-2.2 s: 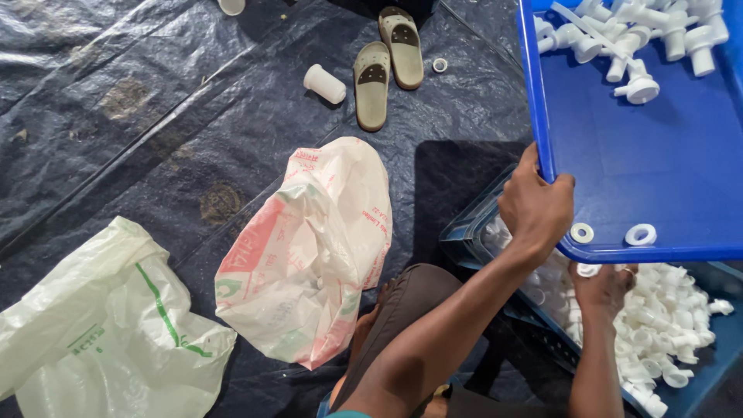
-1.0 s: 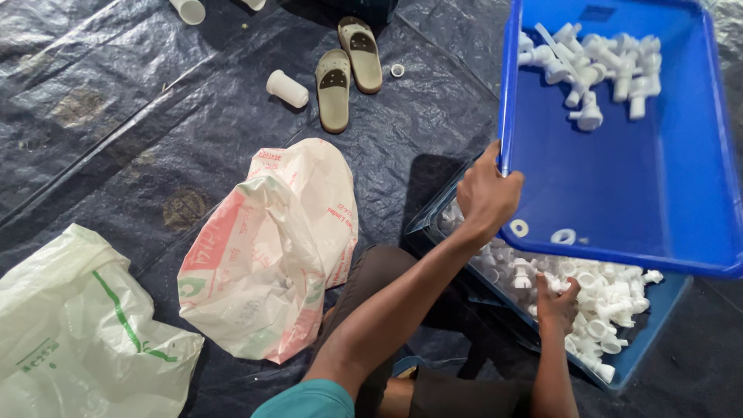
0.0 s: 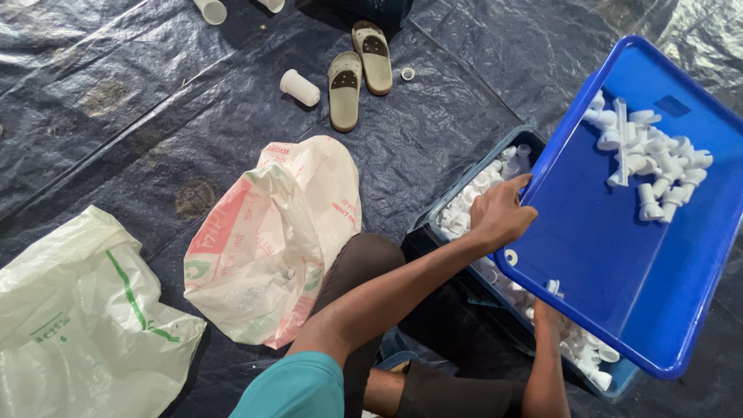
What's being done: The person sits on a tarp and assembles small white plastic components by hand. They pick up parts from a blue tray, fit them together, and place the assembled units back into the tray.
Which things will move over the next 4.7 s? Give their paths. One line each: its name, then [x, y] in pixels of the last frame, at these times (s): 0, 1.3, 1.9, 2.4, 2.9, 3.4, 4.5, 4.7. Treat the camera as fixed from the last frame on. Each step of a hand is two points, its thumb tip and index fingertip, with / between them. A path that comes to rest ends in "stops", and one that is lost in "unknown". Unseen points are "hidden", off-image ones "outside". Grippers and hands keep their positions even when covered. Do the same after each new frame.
blue plastic tray: [630, 207] [605, 212] [591, 243] [586, 240] [570, 236] [565, 225] stops
left hand: [527, 215]/[530, 173] [508, 215]/[511, 179] [502, 229]/[512, 201] [504, 226]/[506, 206] [501, 209]/[489, 205] [490, 205]/[479, 201] [500, 235]/[505, 234] [537, 267]/[540, 259]
right hand: [545, 275]/[560, 289] [659, 333]/[651, 328] [640, 332]/[638, 326] [633, 332]/[635, 328] [619, 270]/[639, 266] [555, 220]/[591, 189] [521, 390]/[520, 363] [509, 374]/[514, 359]

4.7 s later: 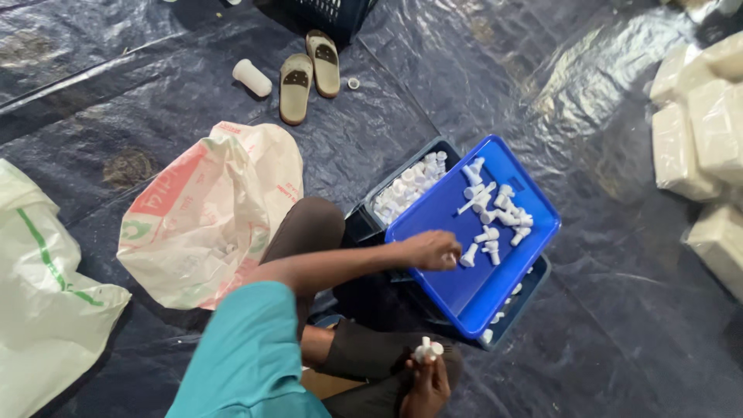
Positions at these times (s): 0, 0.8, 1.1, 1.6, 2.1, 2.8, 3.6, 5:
white plastic tap: [427, 349] [413, 361] [416, 358] [414, 362] [411, 391] [402, 361] [411, 340] [403, 339]
left hand: [453, 266]/[456, 260] [419, 346]/[413, 338] [414, 359]/[426, 340] [408, 352]/[422, 337] [418, 377]/[425, 368] [405, 343]/[408, 337] [415, 318]/[420, 307] [409, 319]/[417, 317]
right hand: [429, 354]/[433, 343] [410, 361]/[419, 351] [418, 367]/[418, 359] [405, 378]/[421, 362] [405, 400]/[407, 386] [396, 371]/[410, 352] [433, 340]/[413, 329] [416, 337]/[394, 344]

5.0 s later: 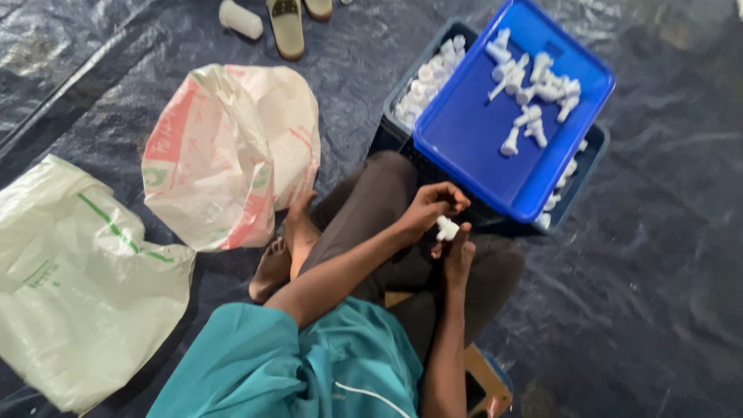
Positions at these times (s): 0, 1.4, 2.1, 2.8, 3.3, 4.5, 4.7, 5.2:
white plastic tap: [447, 229] [449, 221] [450, 213] [459, 201] [452, 195] [448, 205] [451, 213] [460, 210]
left hand: [450, 206]/[457, 201] [448, 199]/[454, 192] [441, 193]/[456, 192] [452, 180]/[459, 189] [444, 172]/[453, 179] [447, 183]/[455, 189] [453, 185]/[463, 190] [515, 144]/[521, 76]
right hand: [462, 225]/[441, 238] [456, 229]/[460, 216] [443, 222]/[461, 207] [456, 209]/[473, 202] [446, 209]/[462, 199] [444, 213]/[460, 202] [471, 208]/[442, 217] [464, 198]/[452, 197]

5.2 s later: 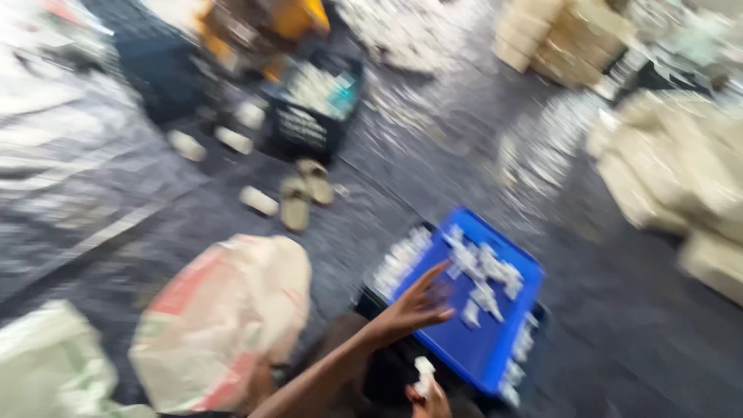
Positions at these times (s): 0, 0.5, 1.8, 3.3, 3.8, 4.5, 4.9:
white plastic tap: [424, 375] [424, 385] [419, 404] [409, 405] [411, 405] [402, 410] [404, 407]
left hand: [451, 318]/[453, 269] [466, 283]/[457, 226] [408, 389]/[407, 380] [407, 399]/[409, 390] [406, 397]/[406, 383] [402, 385]/[407, 375] [406, 397]/[409, 383]
right hand: [427, 362]/[417, 361] [432, 388]/[425, 389] [410, 415]/[411, 405] [414, 412]/[415, 408] outside/[417, 402] [412, 417]/outside [402, 415]/[402, 407]

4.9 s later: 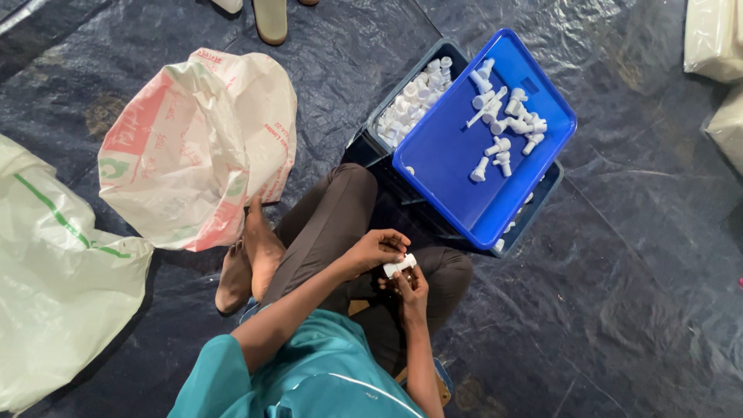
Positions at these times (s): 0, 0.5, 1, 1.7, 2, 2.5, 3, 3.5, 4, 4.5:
white plastic tap: [399, 266] [398, 263] [402, 258] [407, 263] [483, 210] hidden hidden hidden hidden hidden
white plastic tap: [479, 170] [479, 170] [479, 170] [479, 170] [479, 170] [479, 170] [479, 170] [479, 170] [457, 179] [454, 186]
left hand: [402, 260]/[406, 245] [409, 260]/[405, 252] [406, 248]/[406, 247] [406, 248]/[414, 248] [388, 226]/[395, 222] [386, 210]/[399, 202] [389, 139]/[393, 118] [369, 173]/[372, 168] [379, 173]/[382, 171] [385, 180]/[387, 177]
right hand: [397, 272]/[396, 263] [397, 270]/[393, 261] [394, 269]/[400, 260] [411, 274]/[403, 263] [492, 250]/[495, 235] [419, 283]/[434, 267] [434, 279]/[445, 266] [485, 174]/[503, 159] [468, 189]/[453, 173] [456, 206]/[448, 193]

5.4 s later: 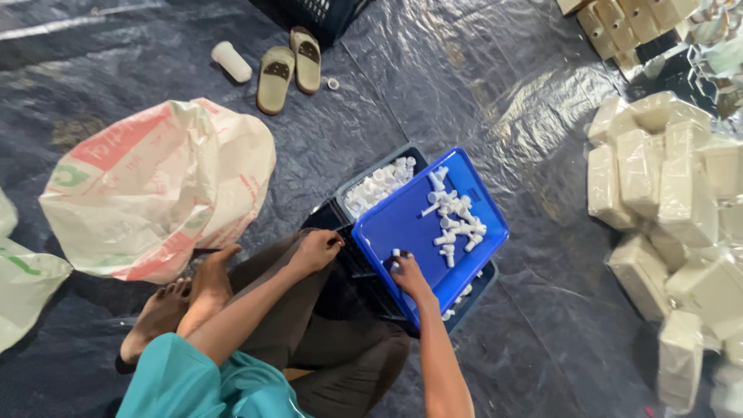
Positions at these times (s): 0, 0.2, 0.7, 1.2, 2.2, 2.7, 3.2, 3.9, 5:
white plastic tap: [397, 258] [386, 253] [403, 254] [373, 356] [371, 369] [369, 364] [376, 365] [378, 383] [407, 399]
left hand: [344, 243]/[346, 240] [343, 243]/[345, 240] [360, 259]/[364, 246] [371, 332]/[372, 338] [378, 348]/[382, 353] [380, 341]/[384, 349] [383, 342]/[394, 359] [392, 353]/[394, 371] [403, 375]/[407, 376]
right hand: [385, 268]/[384, 254] [379, 257]/[375, 246] [402, 259]/[402, 252] [366, 357]/[380, 340] [364, 361]/[374, 361] [361, 356]/[371, 357] [372, 356]/[378, 355] [374, 367]/[391, 362] [404, 387]/[407, 385]

